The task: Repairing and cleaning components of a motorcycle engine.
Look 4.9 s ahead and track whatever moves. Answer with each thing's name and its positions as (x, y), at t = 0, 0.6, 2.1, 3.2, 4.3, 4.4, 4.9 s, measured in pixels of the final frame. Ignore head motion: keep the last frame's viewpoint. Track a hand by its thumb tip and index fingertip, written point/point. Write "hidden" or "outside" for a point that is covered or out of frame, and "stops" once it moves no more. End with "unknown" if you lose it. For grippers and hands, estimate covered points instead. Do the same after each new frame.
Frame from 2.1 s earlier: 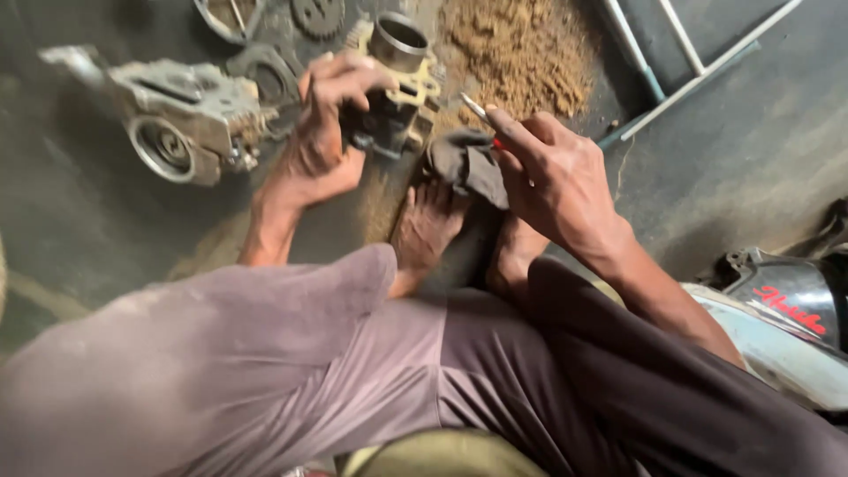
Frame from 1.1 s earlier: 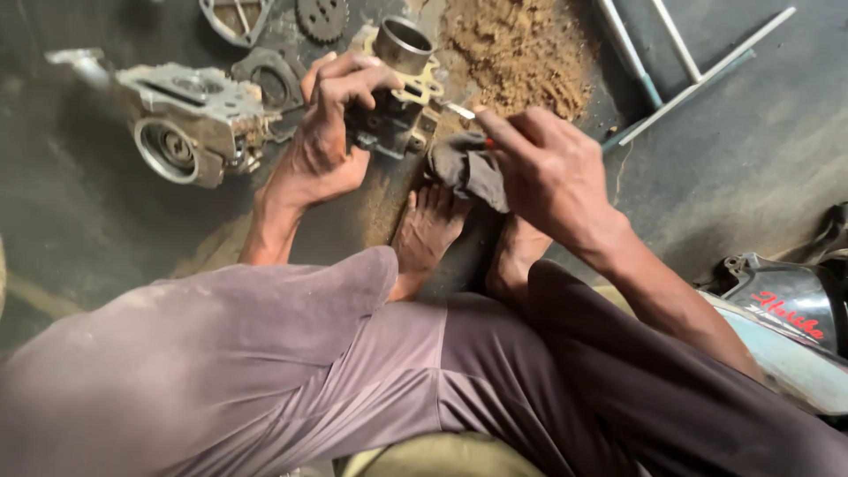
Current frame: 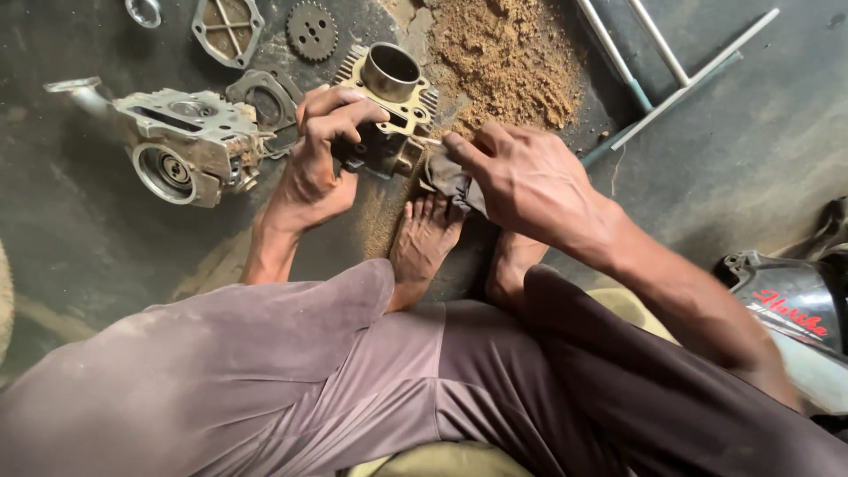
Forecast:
red-handled screwdriver: (440, 144) (442, 133) (449, 158) (464, 142) (454, 140) (443, 135) (453, 153)
right hand: (490, 175)/(451, 129) (492, 153)/(448, 124) (473, 190)/(458, 152) (488, 164)/(479, 131) (489, 147)/(469, 124) (471, 155)/(455, 121) (471, 162)/(464, 143)

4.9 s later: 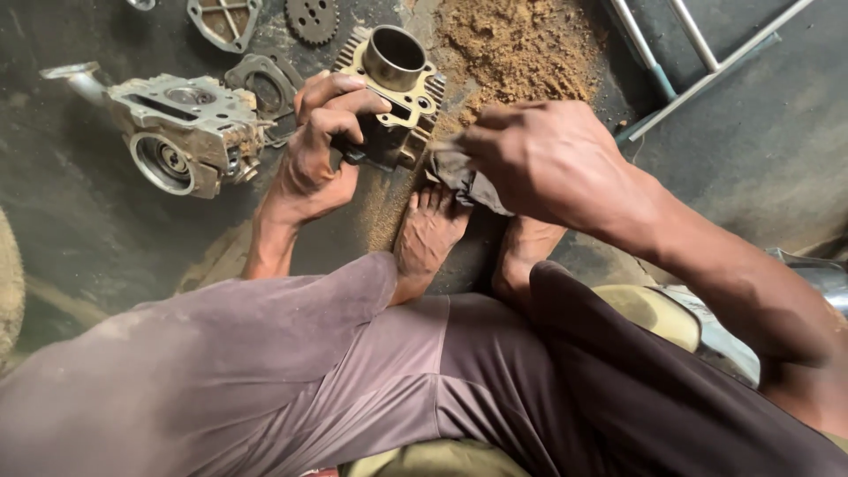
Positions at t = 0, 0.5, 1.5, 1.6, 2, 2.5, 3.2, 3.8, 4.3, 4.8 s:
red-handled screwdriver: (454, 143) (441, 136) (453, 133) (447, 127) (451, 123) (464, 130) (450, 118) (454, 132) (458, 129) (469, 135)
right hand: (472, 153)/(466, 133) (485, 147)/(465, 125) (459, 153)/(460, 128) (457, 152)/(459, 126) (468, 135)/(456, 118) (487, 152)/(474, 124) (482, 138)/(463, 106) (468, 155)/(464, 125) (460, 149)/(462, 129) (472, 148)/(470, 139)

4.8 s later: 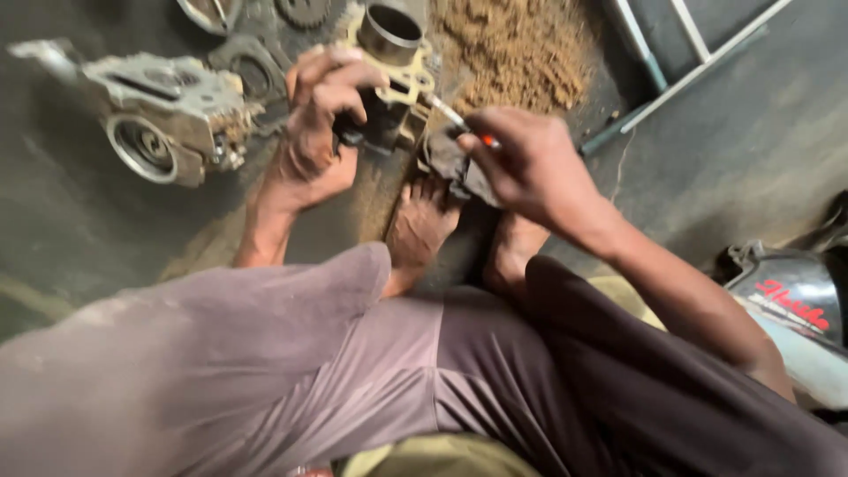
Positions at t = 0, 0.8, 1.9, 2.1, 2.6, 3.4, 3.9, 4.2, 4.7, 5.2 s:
red-handled screwdriver: (468, 127) (448, 116) (445, 111) (460, 101) (447, 108) (471, 145) (445, 119) (477, 135) (463, 100) (561, 111)
right hand: (470, 141)/(468, 132) (458, 144)/(462, 118) (469, 112)/(479, 107) (479, 122)/(486, 112) (467, 132)/(461, 104) (460, 128)/(465, 150) (463, 146)/(465, 118) (487, 154)/(508, 160) (473, 119)/(479, 120) (523, 132)/(516, 106)

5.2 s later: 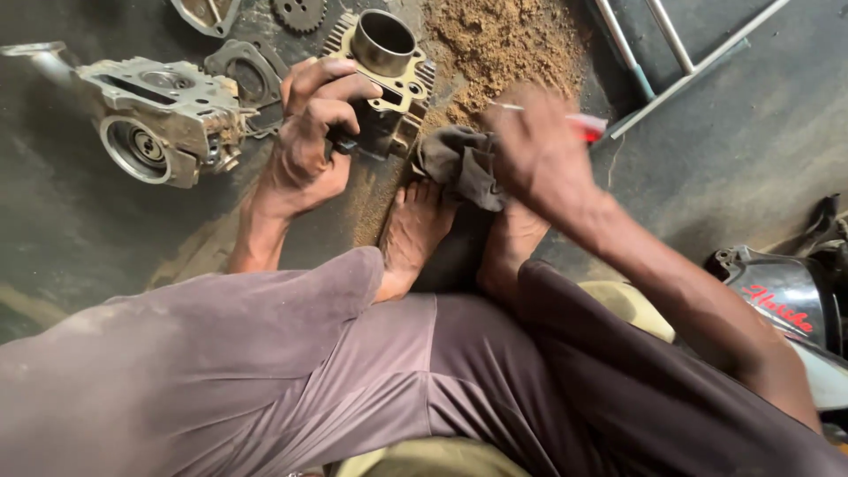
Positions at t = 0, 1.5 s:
grey cloth rag: (458, 166) (503, 163)
right hand: (513, 139)/(506, 113) (534, 161)/(530, 116)

